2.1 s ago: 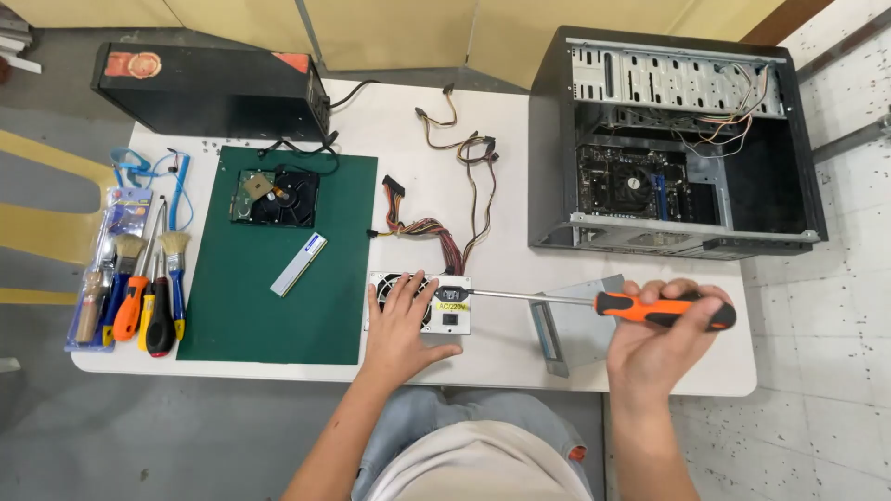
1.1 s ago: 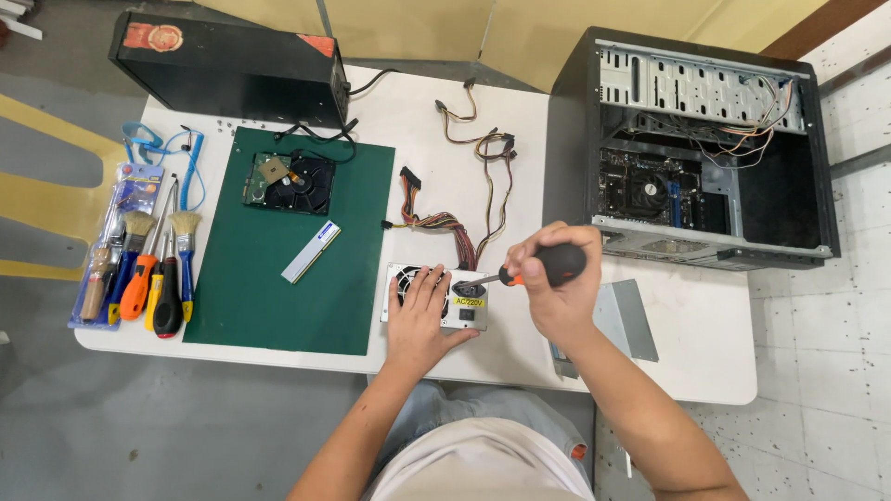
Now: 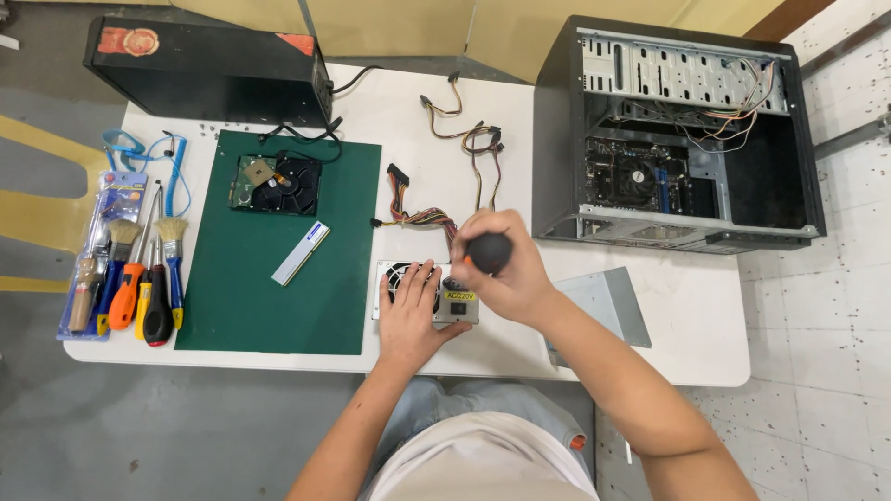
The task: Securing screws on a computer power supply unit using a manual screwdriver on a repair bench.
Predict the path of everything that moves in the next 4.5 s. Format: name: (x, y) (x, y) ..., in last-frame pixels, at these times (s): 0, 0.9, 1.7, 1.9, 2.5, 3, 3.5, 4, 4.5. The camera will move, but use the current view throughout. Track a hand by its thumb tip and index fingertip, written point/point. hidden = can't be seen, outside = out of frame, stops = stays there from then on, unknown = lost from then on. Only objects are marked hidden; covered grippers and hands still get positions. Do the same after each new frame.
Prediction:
orange and black screwdriver: (477, 259) (480, 263) (465, 256) (481, 248) (469, 263) (458, 269) (469, 268) (466, 239) (480, 250)
left hand: (470, 327)/(439, 271) (472, 334)/(443, 267) (468, 276)/(468, 228) (482, 282)/(478, 249) (484, 277)/(475, 248) (467, 279)/(468, 253) (474, 285)/(461, 252) (470, 277)/(467, 241) (477, 268)/(476, 237)
right hand: (452, 268)/(465, 237) (472, 271)/(500, 237) (477, 260)/(476, 219) (459, 256)/(511, 232) (503, 278)/(444, 235) (485, 284)/(434, 234) (487, 284)/(449, 214) (448, 251)/(489, 211) (457, 260)/(487, 221)

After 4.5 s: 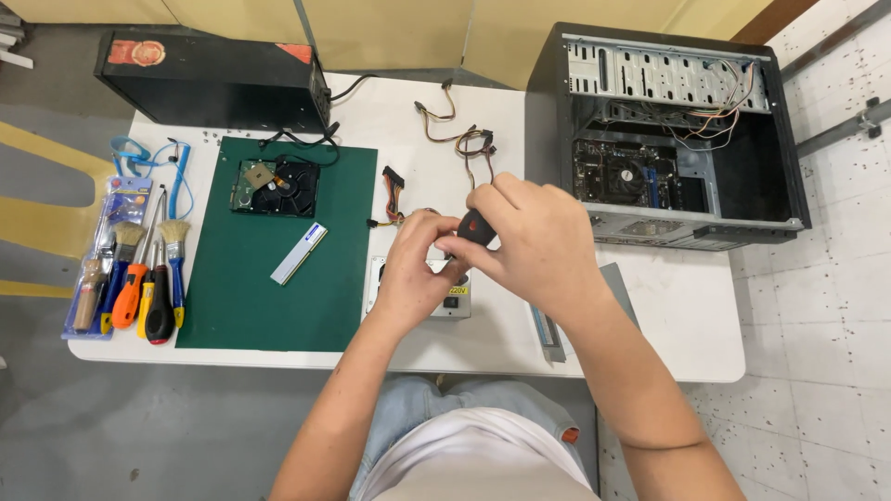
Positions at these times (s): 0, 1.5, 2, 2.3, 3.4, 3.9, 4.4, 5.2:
orange and black screwdriver: (468, 237) (472, 235) (464, 239) (460, 242) (461, 246) (458, 250) (462, 237) (450, 225)
left hand: (467, 257)/(465, 226) (456, 268)/(458, 196) (471, 280)/(466, 209) (458, 253)/(450, 208) (450, 251)/(446, 192) (460, 265)/(449, 195) (446, 328)/(435, 267) (447, 322)/(440, 257)
right hand: (445, 244)/(472, 207) (450, 247)/(502, 225) (456, 240)/(500, 219) (505, 248)/(440, 198) (478, 252)/(467, 222) (487, 249)/(459, 239) (438, 266)/(439, 248) (444, 229)/(448, 213)

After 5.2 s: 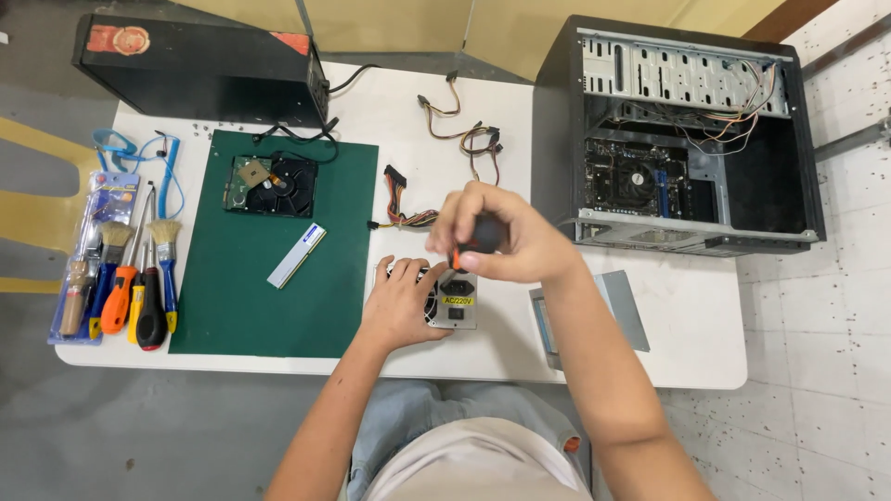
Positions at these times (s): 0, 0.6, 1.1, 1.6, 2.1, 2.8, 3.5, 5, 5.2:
orange and black screwdriver: (462, 255) (471, 238) (471, 242) (445, 224) (460, 245) (361, 298) (196, 268) (183, 276) (183, 276)
left hand: (450, 334)/(443, 266) (451, 334)/(443, 264) (452, 330)/(439, 268) (452, 327)/(439, 266) (451, 331)/(438, 272) (334, 304)/(385, 273) (206, 281)/(195, 273) (421, 346)/(414, 331) (449, 282)/(432, 262)
right hand: (456, 260)/(460, 241) (484, 170)/(486, 191) (467, 276)/(478, 264) (440, 248)/(447, 241) (436, 242)/(441, 247) (407, 416)/(407, 359) (401, 305)/(409, 280) (477, 325)/(471, 319) (474, 284)/(481, 263)

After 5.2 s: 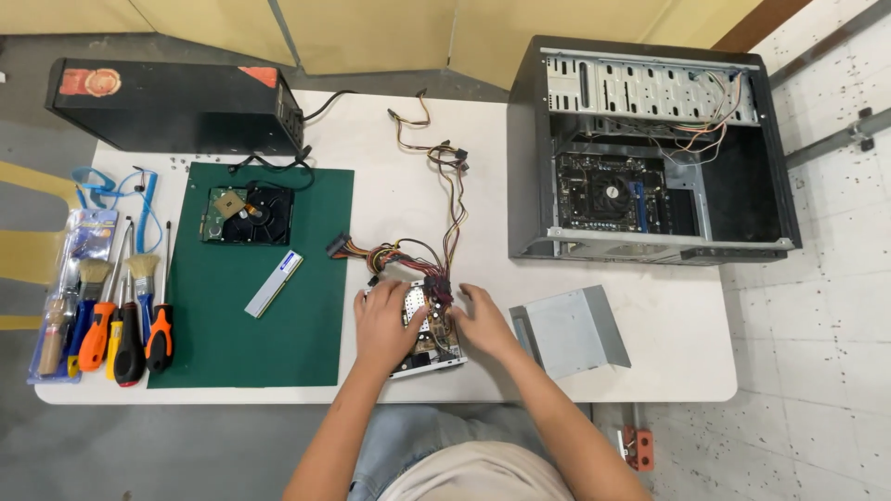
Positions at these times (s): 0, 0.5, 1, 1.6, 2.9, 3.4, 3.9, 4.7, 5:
power supply unit with cables: (422, 328) (417, 336) (408, 340) (403, 355) stops
left hand: (426, 306)/(409, 287) (437, 282)/(427, 277) (434, 287)/(431, 280) (432, 311)/(431, 303) (423, 322)/(427, 311) (419, 325)/(424, 315) (435, 311)/(427, 303) (438, 303)/(431, 302) (438, 301)/(431, 303)
right hand: (452, 307)/(460, 285) (426, 299)/(439, 294) (434, 295)/(442, 297) (424, 319)/(426, 318) (424, 336)/(433, 332) (427, 334)/(435, 327) (428, 331)/(434, 326) (421, 320)/(433, 320) (425, 316)/(431, 322)

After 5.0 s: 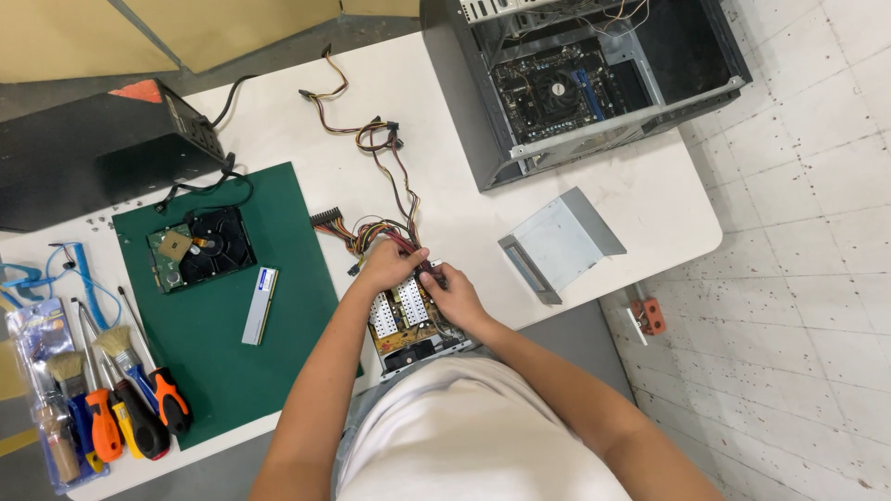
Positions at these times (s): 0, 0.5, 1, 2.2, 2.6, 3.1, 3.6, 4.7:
right hand: (418, 273)/(426, 276) (424, 271)/(435, 274) (422, 281)/(414, 269) (424, 278)/(427, 272) (434, 284)/(425, 270) (441, 301)/(423, 278) (445, 314)/(426, 274) (522, 291)/(531, 265)

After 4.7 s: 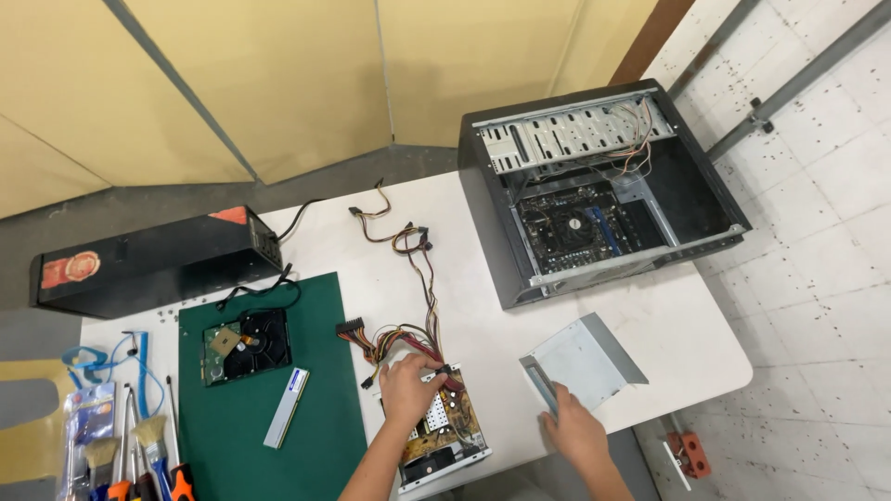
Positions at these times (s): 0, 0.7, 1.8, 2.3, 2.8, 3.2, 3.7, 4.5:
power supply unit with cables: (434, 424) (434, 421) (416, 394) stops
grey metal power supply cover: (583, 367) (550, 400) (459, 449) (431, 431) (447, 405) (486, 452) (458, 412) (448, 442)
left hand: (445, 373)/(439, 369) (440, 369)/(442, 362) (396, 474)/(384, 394) (385, 476)/(353, 396) (431, 469)/(364, 373) outside/(466, 436) (442, 500)/(386, 408) (408, 441)/(396, 429)
right hand: (544, 413)/(554, 386) (580, 424)/(567, 399) (498, 387)/(482, 368) (474, 449)/(456, 379) (504, 447)/(489, 346) outside/(468, 454) (567, 435)/(576, 320) (483, 414)/(465, 401)

